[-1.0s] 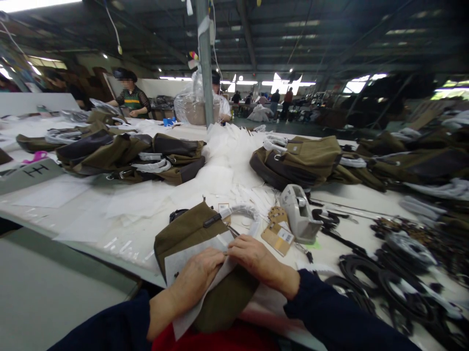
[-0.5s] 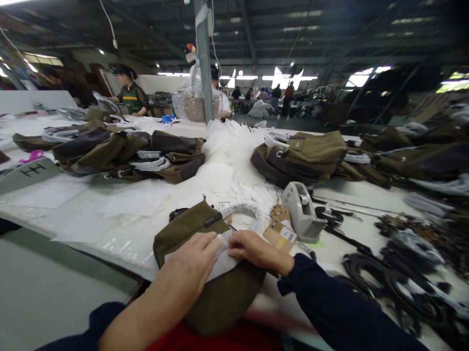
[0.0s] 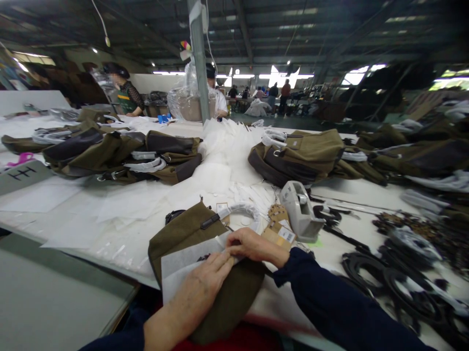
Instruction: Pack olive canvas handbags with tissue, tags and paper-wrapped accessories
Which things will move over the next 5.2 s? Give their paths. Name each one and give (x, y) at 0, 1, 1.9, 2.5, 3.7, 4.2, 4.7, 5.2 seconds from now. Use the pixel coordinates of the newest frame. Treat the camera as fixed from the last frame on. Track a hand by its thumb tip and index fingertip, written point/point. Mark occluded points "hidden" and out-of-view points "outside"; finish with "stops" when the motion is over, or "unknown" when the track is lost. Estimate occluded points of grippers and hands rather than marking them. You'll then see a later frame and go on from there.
left hand: (222, 273)/(237, 260) (223, 270)/(235, 257) (228, 267)/(229, 255) (228, 270)/(227, 253) (226, 264)/(233, 263) (225, 267)/(231, 270) (227, 259)/(229, 265) (228, 260)/(231, 262)
right hand: (229, 253)/(232, 255) (228, 252)/(230, 251) (227, 245)/(226, 243) (234, 258)/(236, 256) (227, 247)/(221, 237) (231, 259)/(231, 262) (234, 259)/(231, 259) (235, 285)/(229, 264)

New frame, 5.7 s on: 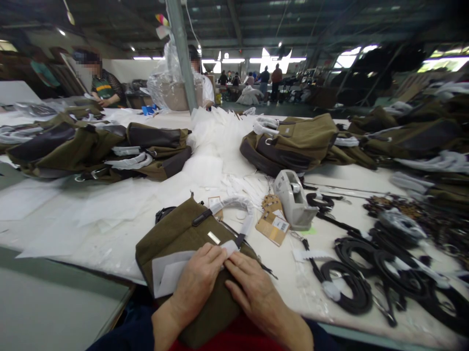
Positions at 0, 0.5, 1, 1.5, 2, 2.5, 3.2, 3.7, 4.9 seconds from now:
piece of clear tape: hidden hidden hidden hidden hidden hidden (305, 203) (314, 223) hidden
left hand: (224, 264)/(229, 257) (221, 269)/(229, 262) (217, 268)/(224, 257) (217, 266)/(223, 256) (217, 265)/(224, 253) (213, 268)/(225, 260) (204, 268)/(224, 260) (205, 268)/(225, 261) (209, 271)/(219, 264)
right hand: (232, 283)/(223, 261) (237, 275)/(226, 259) (233, 262)/(223, 252) (231, 257)/(226, 256) (231, 253)/(231, 259) (238, 253)/(231, 248) (305, 202)/(306, 208) (316, 223)/(319, 229) unknown

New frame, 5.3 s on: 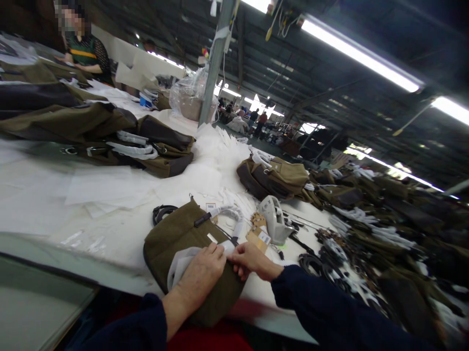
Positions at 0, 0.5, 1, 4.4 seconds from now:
white tissue paper sheet: (193, 256) (194, 252) (191, 248) (203, 266)
left hand: (220, 264)/(223, 261) (223, 254)/(224, 258) (226, 249)/(224, 256) (197, 266)/(194, 269)
right hand: (227, 256)/(233, 263) (233, 253)/(232, 247) (225, 248)/(225, 247) (219, 257)/(213, 261)

